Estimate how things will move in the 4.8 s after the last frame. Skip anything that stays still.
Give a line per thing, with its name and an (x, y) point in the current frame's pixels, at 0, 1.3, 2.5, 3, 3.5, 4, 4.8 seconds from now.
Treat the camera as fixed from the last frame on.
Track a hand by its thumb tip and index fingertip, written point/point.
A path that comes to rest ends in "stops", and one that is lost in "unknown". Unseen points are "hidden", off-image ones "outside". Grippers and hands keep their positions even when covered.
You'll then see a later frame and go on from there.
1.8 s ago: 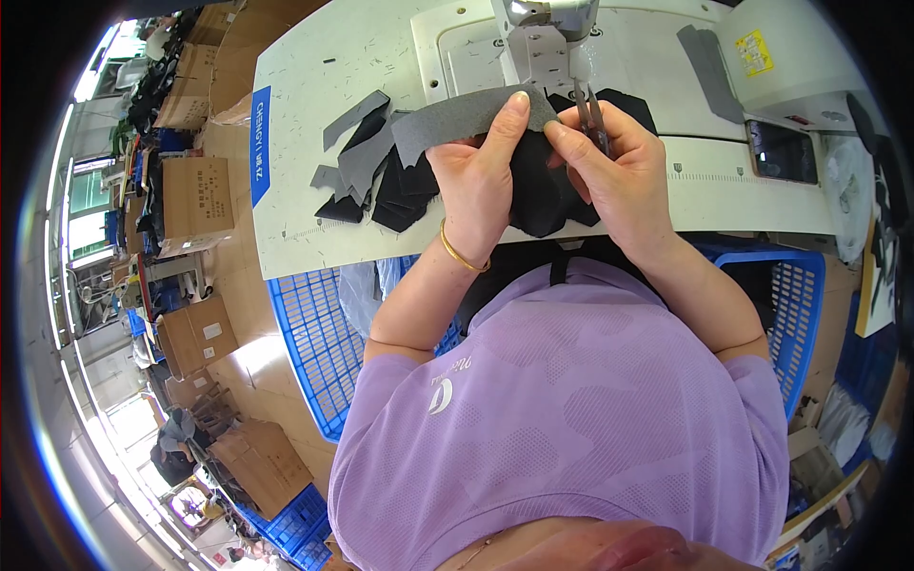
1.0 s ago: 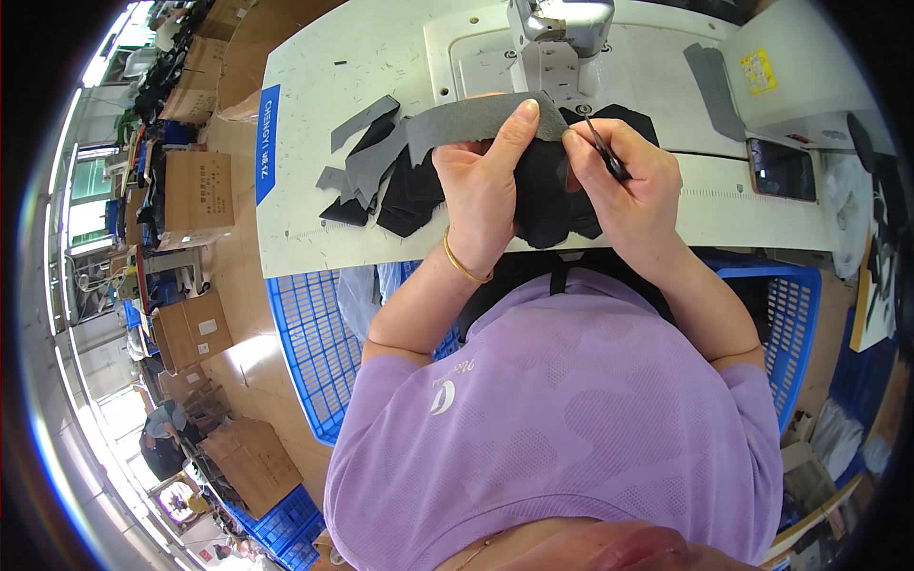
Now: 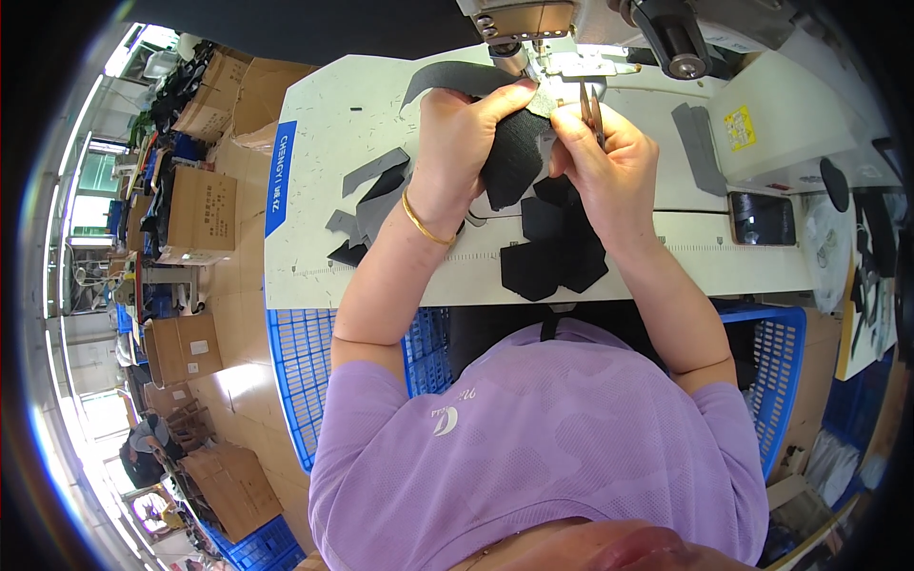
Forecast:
metal thread snips: (591, 113) (583, 117) hidden (501, 189) (587, 182) (580, 219) (599, 199)
gray fabric strip: (473, 77) (462, 52) (432, 54) (417, 186) (400, 190) (395, 202) (395, 202)
black fabric panel: (514, 154) (488, 124) (483, 121) (465, 244) (428, 227) (435, 233) (435, 233)
black fabric panel: (534, 268) (534, 268) (534, 268) (534, 268) (534, 268) (536, 260) (544, 230)
left hand: (527, 88)/(533, 91) (512, 72)/(518, 71) (487, 63)/(501, 58) (463, 179)/(461, 190) (386, 204)/(368, 203) (535, 260)/(509, 246) (548, 219)/(541, 201)
right hand: (561, 112)/(555, 147) (550, 119)/(534, 134) (542, 159)/(528, 179) (500, 205)/(527, 202) (573, 187)/(586, 181) (582, 225)/(577, 210) (572, 205)/(566, 197)

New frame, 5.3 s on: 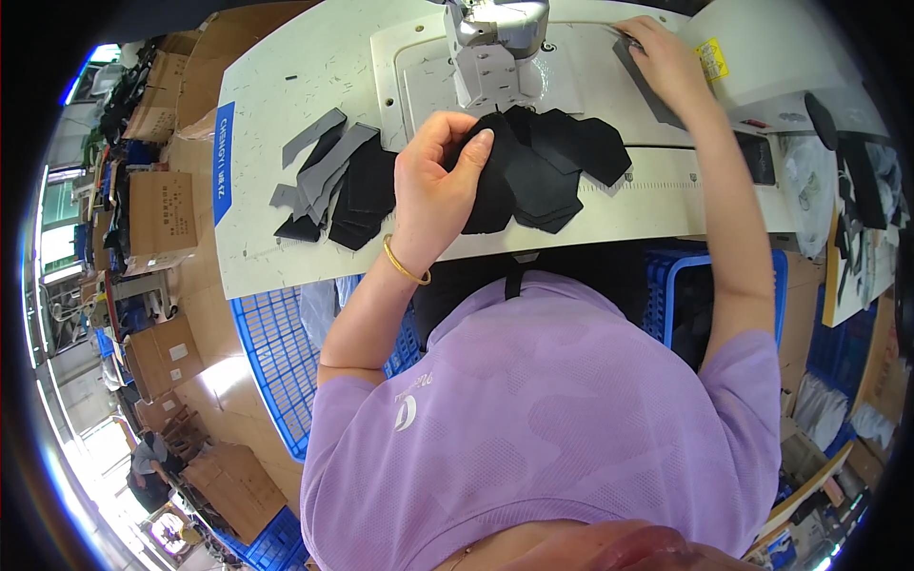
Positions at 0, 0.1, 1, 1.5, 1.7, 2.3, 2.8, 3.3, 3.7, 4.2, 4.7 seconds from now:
metal thread snips: (627, 39) (623, 35) (533, 108) (540, 117) (547, 115) (545, 144) (546, 78) (539, 33) (524, 31) (520, 28) (514, 33)
gray fabric strip: (647, 84) (652, 85) (438, 133) (416, 140) (421, 137) (418, 136) (402, 65) (391, 11) (384, 8) outside outside
black fabric panel: (490, 178) (491, 181) (489, 192) (484, 196) (488, 195) (485, 195) (467, 137) (448, 91) (437, 86) (419, 83) (417, 51)
left hand: (486, 136)/(482, 131) (489, 133)/(486, 125) (484, 145)/(483, 135) (469, 125)/(465, 120) (473, 120)/(469, 115) (468, 120)/(468, 117) (461, 54)/(472, 66) (455, 10)/(467, 14) (453, 12)/(458, 13) (447, 18)/(454, 10) outside
right hand: (636, 40)/(632, 23) (629, 44)/(621, 27) (507, 137)/(517, 137) (509, 143)/(519, 144) (514, 142)/(524, 142) (514, 149)/(515, 154) (506, 88)/(504, 100) (502, 44)/(493, 65) (489, 42)/(483, 66) (485, 40)/(477, 67) (476, 51)/(461, 58)

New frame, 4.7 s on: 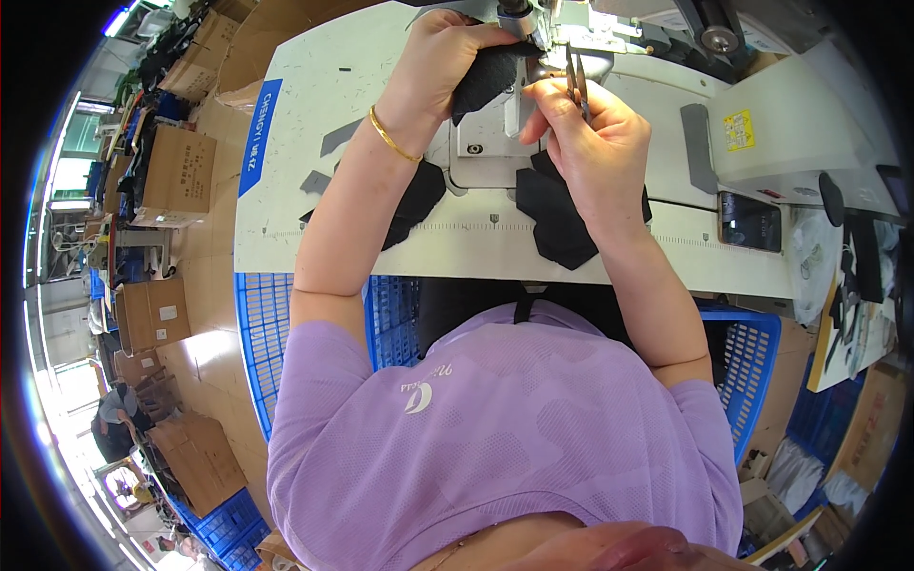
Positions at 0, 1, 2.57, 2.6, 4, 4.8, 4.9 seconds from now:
metal thread snips: (577, 81) (577, 153) (619, 183) (618, 180) hidden (669, 102) (657, 96)
gray fabric strip: (464, 9) (412, 42) (361, 155) stops
black fabric panel: (487, 77) (459, 109) (398, 183) stops
gray fabric strip: (698, 147) (698, 147) (698, 147) (698, 147) (690, 125) (652, 140) (652, 141)
black fabric panel: (560, 221) (560, 221) (576, 230) (575, 227) (510, 266) (522, 248) (522, 241)
left hand: (521, 28)/(537, 28) (468, 57)/(471, 51) (581, 217)/(576, 185) (581, 216)/(575, 183) (562, 225)/(564, 211) (528, 220)/(533, 216) (534, 212)/(536, 205)
right hand: (541, 90)/(525, 93) (580, 146)/(557, 148) (605, 191)/(625, 175) (605, 190)/(624, 175) (683, 164)/(688, 140) (665, 109)/(666, 95) (659, 103)/(659, 88)

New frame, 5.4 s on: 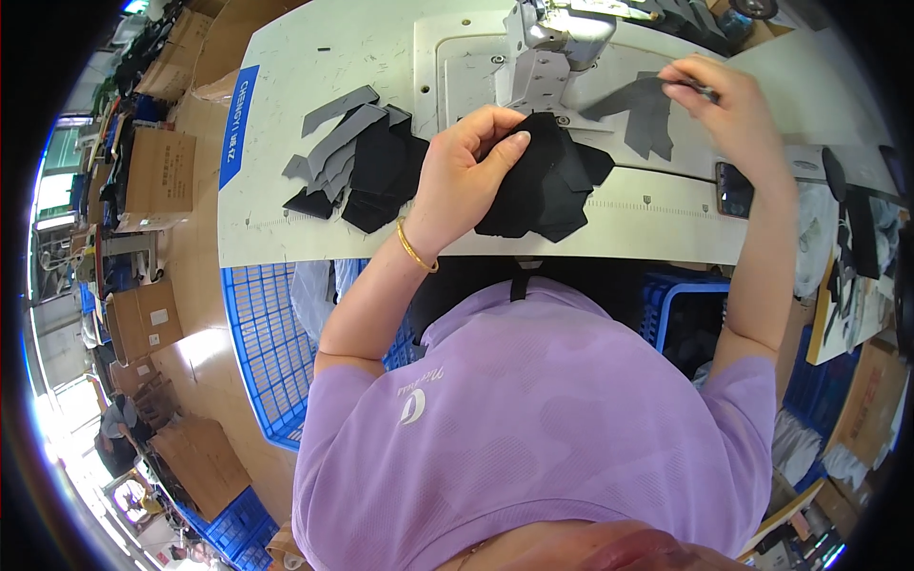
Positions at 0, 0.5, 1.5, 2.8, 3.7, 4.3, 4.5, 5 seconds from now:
metal thread snips: (691, 86) (612, 126) (607, 141) (601, 86) (592, 51) (587, 54) (590, 57) (589, 66)
gray fabric strip: (628, 96) (487, 138) (469, 139) (457, 44) outside outside outside outside
black fabric panel: (517, 186) (538, 193) (537, 199) (514, 124) (490, 73) (474, 64) (476, 59) (480, 49)
left hand: (527, 139)/(527, 135) (525, 139)/(532, 124) (528, 124)/(528, 121) (518, 49)/(518, 59) (514, 15)/(514, 18) (507, 15)/(516, 5) (511, 14)/(519, 6) (498, 2)/(504, 2)
right hand: (673, 88)/(667, 67) (564, 128)/(568, 127) (560, 142)/(570, 146) (560, 82)/(551, 97) (554, 49)/(544, 74) (551, 48)/(528, 65) (552, 55)/(532, 66) (551, 68)/(534, 74)

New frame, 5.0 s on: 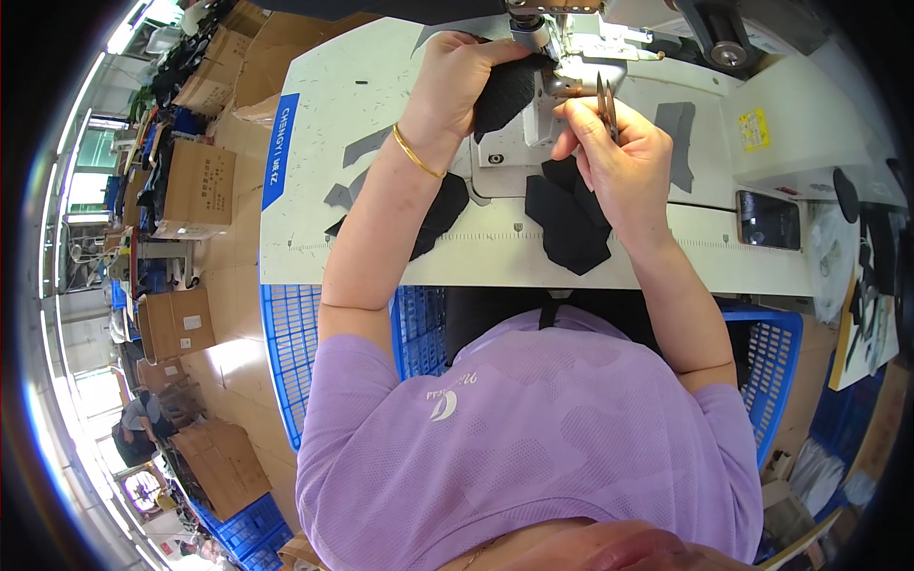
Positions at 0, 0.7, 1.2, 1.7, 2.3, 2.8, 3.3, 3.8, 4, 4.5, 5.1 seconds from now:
metal thread snips: (607, 107) (608, 131) (545, 168) (594, 182) (594, 204) (606, 191) (605, 196) (660, 193) (624, 209) (670, 130) (678, 103)
gray fabric strip: (471, 26) (479, 25) (438, 153) (363, 151) (376, 173) stops
black fabric panel: (507, 94) (510, 100) (497, 209) (418, 206) stops
gray fabric strip: (674, 140) (674, 140) (674, 140) (674, 140) (674, 140) (674, 140) (674, 140) (674, 140) (674, 140) (674, 140) (652, 142)
black fabric panel: (570, 226) (570, 226) (570, 226) (570, 226) (570, 226) (532, 188) (568, 218) (607, 209) (586, 242) (575, 246) (544, 244)
left hand: (522, 45)/(529, 44) (515, 44)/(529, 52) (498, 157)/(488, 150) (379, 164)/(362, 165) (554, 200)/(526, 187) (504, 163)/(481, 167) (565, 174)/(552, 162) (554, 179)/(546, 151) (594, 201)/(604, 183) (576, 212)/(578, 213) (559, 193)/(562, 193)
right hand: (573, 111)/(558, 116) (592, 135)/(567, 151) (543, 184)/(568, 177) (587, 192)/(603, 185) (592, 207)/(600, 178) (607, 206)/(611, 177) (586, 204)/(597, 198) (630, 197)/(631, 199) (597, 213)/(591, 208) (664, 133)/(666, 122) (667, 115)/(667, 95)

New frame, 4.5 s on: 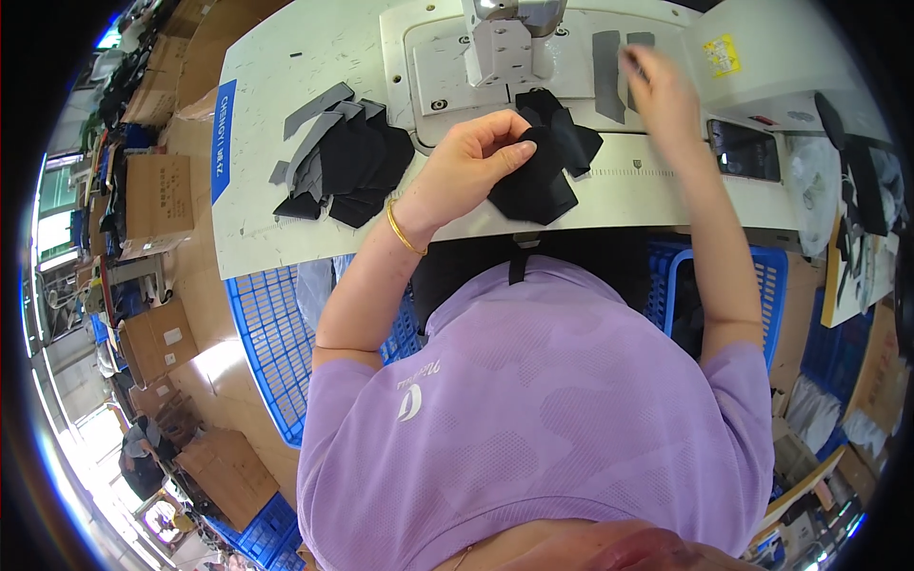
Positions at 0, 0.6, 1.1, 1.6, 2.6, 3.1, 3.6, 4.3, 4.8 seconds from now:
metal thread snips: (631, 61) (639, 31) (574, 122) (577, 140) (590, 138) (588, 146) (576, 135) (563, 17) (544, 15)
gray fabric strip: (607, 74) (614, 64) (455, 129) (441, 137) (447, 119) (445, 119) (436, 84) outside outside
black fabric panel: (534, 180) (498, 181) (508, 185) (514, 187) (513, 186) (516, 187) (498, 159) (461, 23) (443, 21)
left hand: (533, 148)/(535, 149) (512, 130)/(516, 129) (504, 130)/(511, 109) (496, 108)/(511, 123) (503, 109)/(505, 112) (505, 110)/(504, 113) (494, 81)/(498, 88) outside outside
right hand: (625, 65)/(626, 54) (627, 44)/(625, 24) (532, 123)/(531, 147) (540, 138)/(548, 148) (542, 143)/(543, 147) (551, 143)/(540, 156) (535, 123)/(534, 130) (524, 15)/(516, 50) (511, 13)/(505, 46)

